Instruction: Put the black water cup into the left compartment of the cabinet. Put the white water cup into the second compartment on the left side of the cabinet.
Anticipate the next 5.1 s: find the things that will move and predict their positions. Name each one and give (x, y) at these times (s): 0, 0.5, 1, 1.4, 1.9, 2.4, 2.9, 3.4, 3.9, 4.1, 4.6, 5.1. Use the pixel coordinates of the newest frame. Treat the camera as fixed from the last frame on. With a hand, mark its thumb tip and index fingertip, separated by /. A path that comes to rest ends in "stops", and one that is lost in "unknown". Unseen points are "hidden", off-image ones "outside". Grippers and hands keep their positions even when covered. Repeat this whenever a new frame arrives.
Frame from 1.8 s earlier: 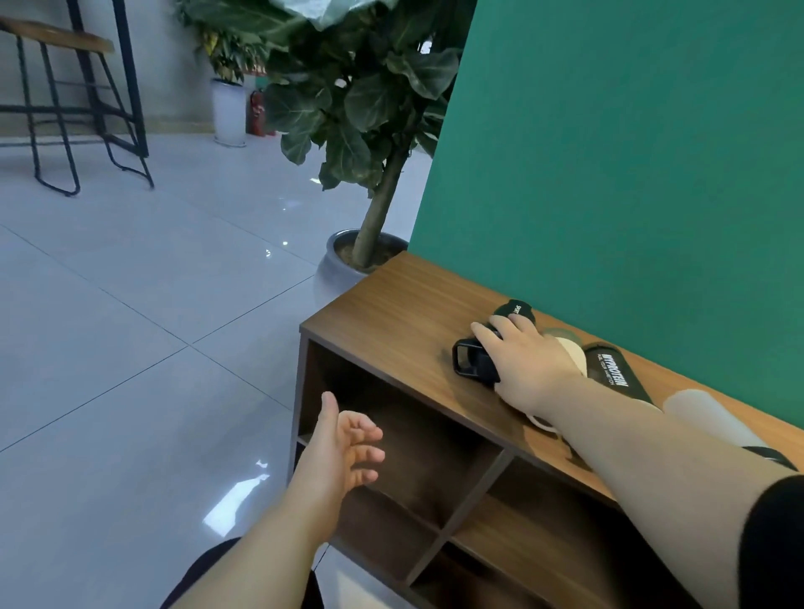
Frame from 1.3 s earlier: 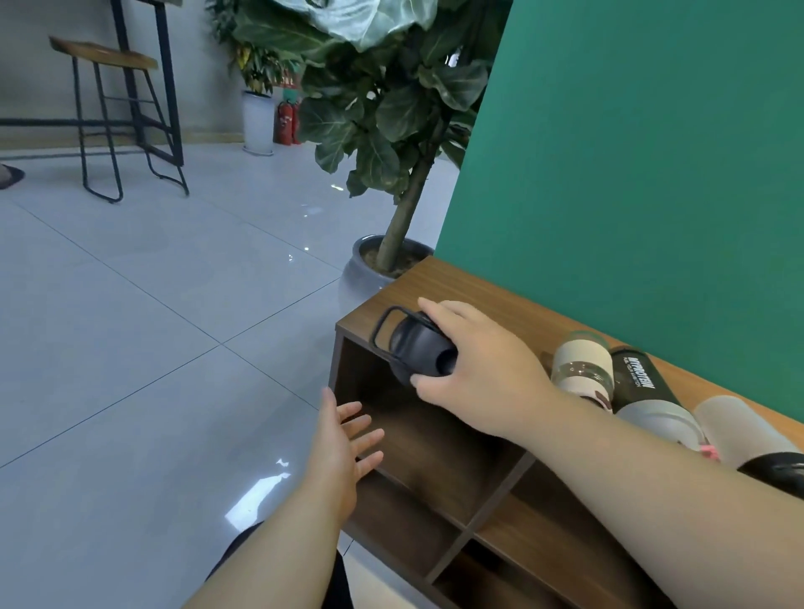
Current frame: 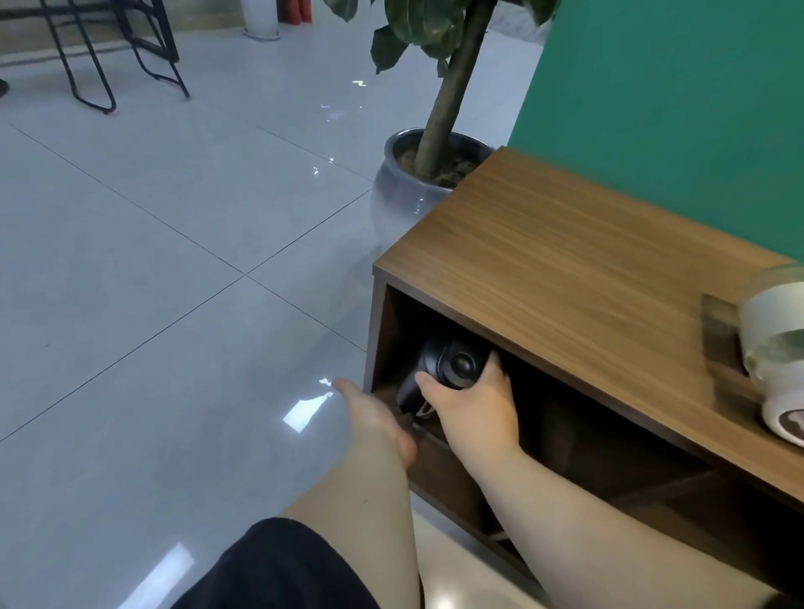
white-lidded glass cup with cream sleeve: (776, 349) (776, 349) (776, 349) (776, 349) (776, 349) (801, 328) (558, 486) (531, 464) (525, 438) (524, 434) (531, 428) (540, 440)
left hand: (336, 369)/(383, 394) (338, 368)/(379, 385) (340, 362)/(380, 384) (347, 364)/(384, 393) (415, 395)/(427, 412) (481, 457)/(508, 478) (450, 440)/(518, 462) (483, 457)/(520, 475) (452, 413)/(501, 448) (457, 410)/(488, 439) (464, 406)/(479, 433) (500, 444)/(502, 463)
right hand: (415, 375)/(490, 341) (406, 368)/(481, 338) (396, 369)/(474, 343) (399, 398)/(487, 349) (683, 452)/(690, 390) (766, 394)/outside outside/(781, 530) (514, 501)/(606, 427) (507, 445)/(566, 406) (506, 439)/(556, 400) (505, 430)/(553, 398) (684, 555)/(727, 507)

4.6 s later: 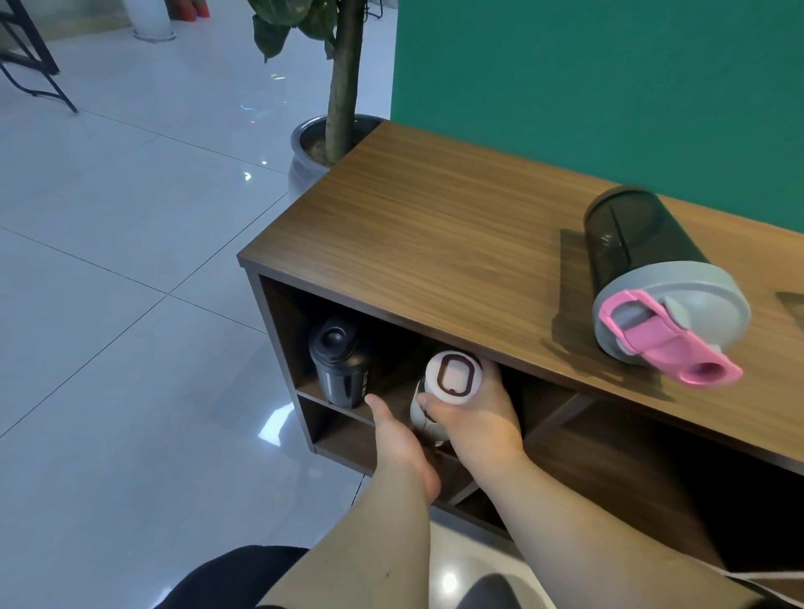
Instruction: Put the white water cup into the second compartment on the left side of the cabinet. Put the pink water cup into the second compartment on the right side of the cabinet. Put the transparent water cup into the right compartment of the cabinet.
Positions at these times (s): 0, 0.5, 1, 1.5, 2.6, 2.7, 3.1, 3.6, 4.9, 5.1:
dark shaker with gray lid and pink cap: (656, 281) (656, 281) (646, 274) (568, 518) (568, 447) (566, 441) (563, 439) (572, 444) (618, 457) (618, 457)
left hand: (370, 382)/(409, 406) (410, 411)/(423, 430) (430, 470)/(447, 483) (481, 484)/(540, 515) (541, 461)/(574, 459) (537, 454)/(577, 456) (531, 448)/(574, 457) (529, 450)/(546, 458) (634, 498)/(666, 533) (686, 523)/(719, 571)
right hand: (414, 397)/(460, 358) (537, 474)/(553, 421) (699, 361)/outside outside (593, 486)/(654, 432) (586, 472)/(642, 443) (572, 458)/(623, 444) (582, 480)/(644, 434) outside outside

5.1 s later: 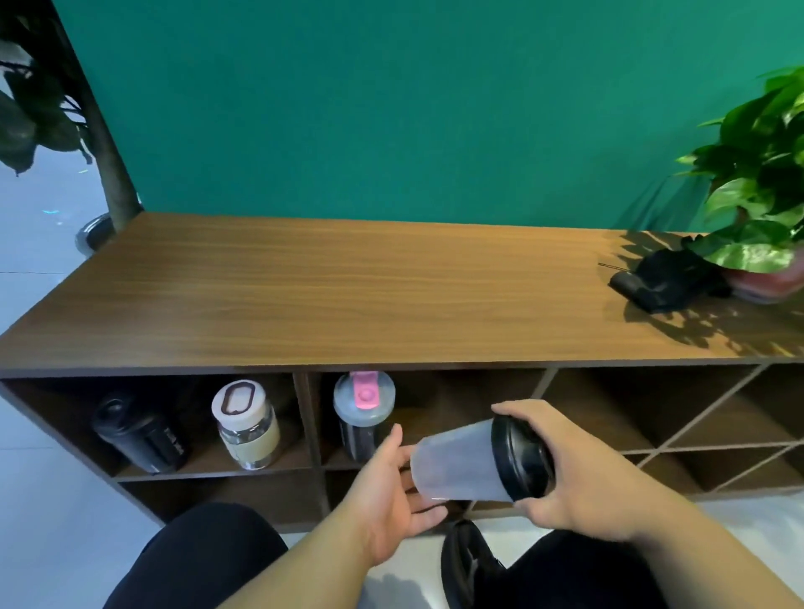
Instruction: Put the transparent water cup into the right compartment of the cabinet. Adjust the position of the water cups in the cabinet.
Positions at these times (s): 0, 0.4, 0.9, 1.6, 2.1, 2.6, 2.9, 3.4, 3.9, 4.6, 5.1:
translucent shaker with black lid: (481, 460) (456, 440) (457, 430) (449, 432) (453, 429) (450, 425) (451, 424) (459, 420) stops
left hand: (400, 431)/(433, 453) (416, 447)/(434, 445) (438, 455)/(452, 444) (430, 427)/(451, 430) (418, 434)/(440, 448) (426, 410)/(424, 406) (431, 410)/(422, 411) (372, 441)/(378, 449) (337, 394)/(340, 394) (221, 424)/(228, 430) (184, 379)/(228, 394)
right hand: (512, 513)/(490, 406) (449, 447)/(490, 385) (445, 431)/(466, 389) (437, 432)/(452, 393) (444, 444)/(463, 390) (445, 435)/(461, 385) (443, 437)/(473, 382) (386, 462)/(406, 424) (351, 419)/(379, 381) (262, 495)/(279, 452) (243, 419)/(260, 386)

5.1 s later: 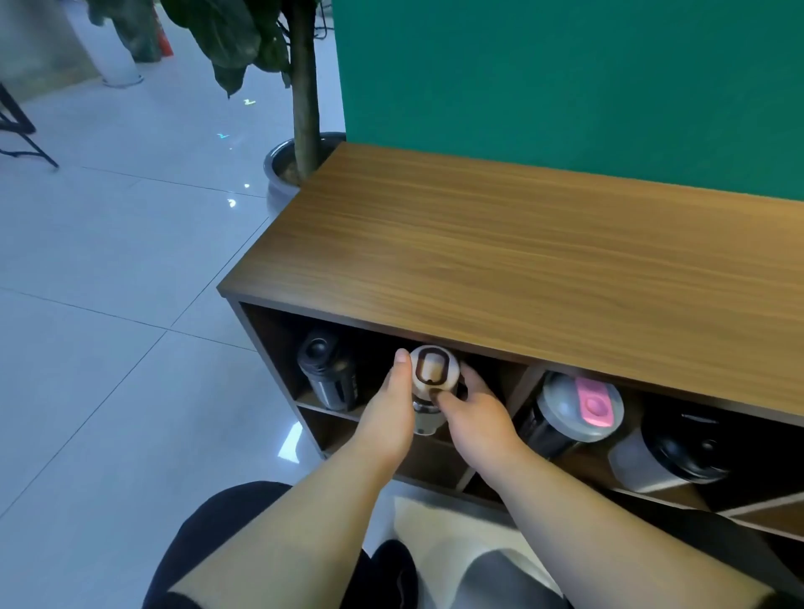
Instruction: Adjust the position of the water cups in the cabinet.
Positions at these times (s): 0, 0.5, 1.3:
left hand: (404, 342)/(419, 357) (384, 348)/(384, 358) (276, 323)/(305, 342)
right hand: (438, 391)/(451, 357) (419, 424)/(465, 395) (330, 364)/(349, 329)

